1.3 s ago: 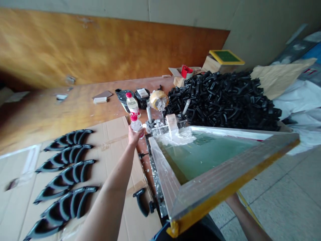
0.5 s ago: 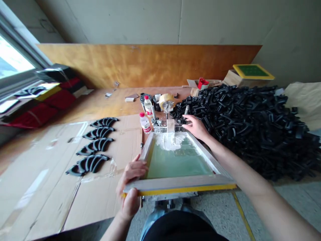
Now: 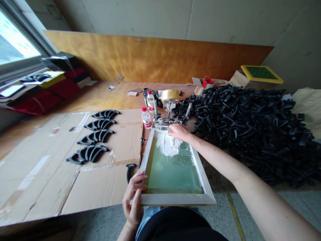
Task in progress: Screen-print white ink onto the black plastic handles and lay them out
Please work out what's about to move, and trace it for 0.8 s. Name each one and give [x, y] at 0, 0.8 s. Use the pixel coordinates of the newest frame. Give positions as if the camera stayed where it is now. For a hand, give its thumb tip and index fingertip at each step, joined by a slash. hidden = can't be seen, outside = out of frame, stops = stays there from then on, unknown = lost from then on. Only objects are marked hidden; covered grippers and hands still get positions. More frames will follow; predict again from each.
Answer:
small wooden squeegee: [172, 131] [177, 126]
left hand: [139, 190]/[146, 191] [134, 180]/[145, 183]
right hand: [169, 135]/[171, 132] [183, 121]/[182, 113]

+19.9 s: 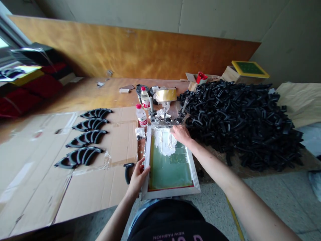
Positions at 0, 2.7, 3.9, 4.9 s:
screen-printing frame with green mesh: [170, 161] [174, 129] [169, 160] [175, 129]
small wooden squeegee: [175, 134] [169, 116] hidden [170, 117]
left hand: [150, 166]/[146, 159] [130, 150]/[130, 156] [148, 164]/[146, 158] [138, 131]/[141, 126]
right hand: [172, 133]/[172, 131] [179, 142]/[180, 141] unknown

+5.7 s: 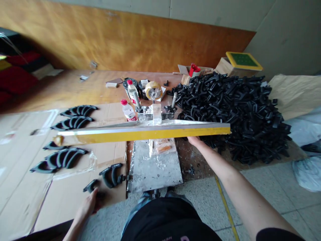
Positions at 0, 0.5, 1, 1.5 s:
screen-printing frame with green mesh: [153, 130] [153, 130] [154, 159] [157, 159]
small wooden squeegee: [157, 113] [157, 113] [157, 113] [155, 141]
black plastic handle: [92, 188] [80, 194] stops
left hand: [101, 184]/[100, 199] [107, 150]/[110, 153] [116, 151]/[127, 150] [135, 163]/[132, 156]
right hand: [186, 130]/[184, 124] [165, 146]/[163, 140] [181, 127]/[178, 124] [160, 142]/[159, 143]

